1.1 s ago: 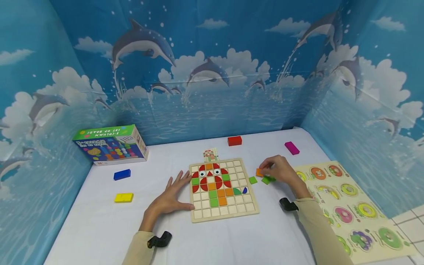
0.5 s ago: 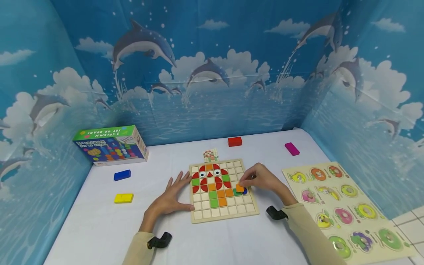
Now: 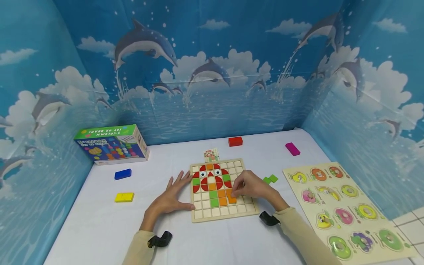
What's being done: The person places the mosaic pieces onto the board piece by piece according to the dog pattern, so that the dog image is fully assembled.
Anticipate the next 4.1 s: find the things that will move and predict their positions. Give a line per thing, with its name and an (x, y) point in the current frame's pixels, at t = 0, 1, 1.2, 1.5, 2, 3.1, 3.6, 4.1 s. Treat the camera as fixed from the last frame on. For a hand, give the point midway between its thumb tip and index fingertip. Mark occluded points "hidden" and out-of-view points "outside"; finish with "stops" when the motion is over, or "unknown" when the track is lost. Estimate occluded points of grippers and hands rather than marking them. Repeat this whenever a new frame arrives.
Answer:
green square mosaic tile: (253, 180) (253, 180) (253, 180) (253, 180) (253, 181) (243, 191) (240, 199) (240, 200)
right hand: (238, 195) (243, 189) (256, 183) (264, 181) (261, 181) (251, 188) (247, 196) (246, 196)

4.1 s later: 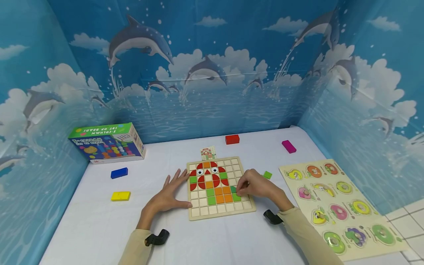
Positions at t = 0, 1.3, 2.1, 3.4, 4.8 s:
green square mosaic tile: (263, 177) (263, 177) (261, 178) (231, 189) (213, 209)
right hand: (243, 194) (266, 174) (268, 178) (239, 186) (249, 177)

